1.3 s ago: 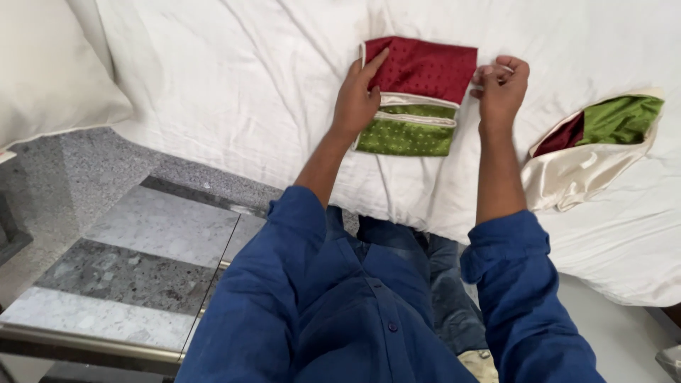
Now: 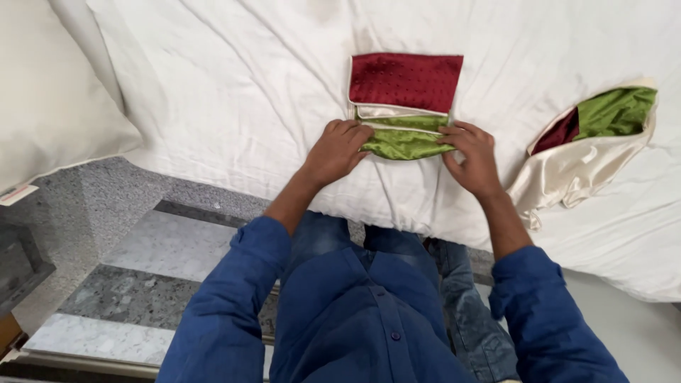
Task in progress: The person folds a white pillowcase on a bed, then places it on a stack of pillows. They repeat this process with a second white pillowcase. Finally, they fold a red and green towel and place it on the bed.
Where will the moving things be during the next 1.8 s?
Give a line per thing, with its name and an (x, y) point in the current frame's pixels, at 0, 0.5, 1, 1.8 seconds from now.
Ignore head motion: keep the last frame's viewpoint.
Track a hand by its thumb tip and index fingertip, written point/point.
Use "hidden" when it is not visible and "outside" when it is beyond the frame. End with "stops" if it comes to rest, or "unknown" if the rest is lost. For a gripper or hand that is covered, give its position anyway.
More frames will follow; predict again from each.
red and green satin cloth: (404, 106) (409, 85) (402, 108) (354, 276)
left hand: (368, 154)/(370, 133) (386, 80)/(360, 31) (366, 107)/(363, 73) (342, 334)/(333, 290)
right hand: (446, 152)/(441, 138) (468, 61)/(466, 71) (426, 99)/(432, 93) (379, 304)/(383, 252)

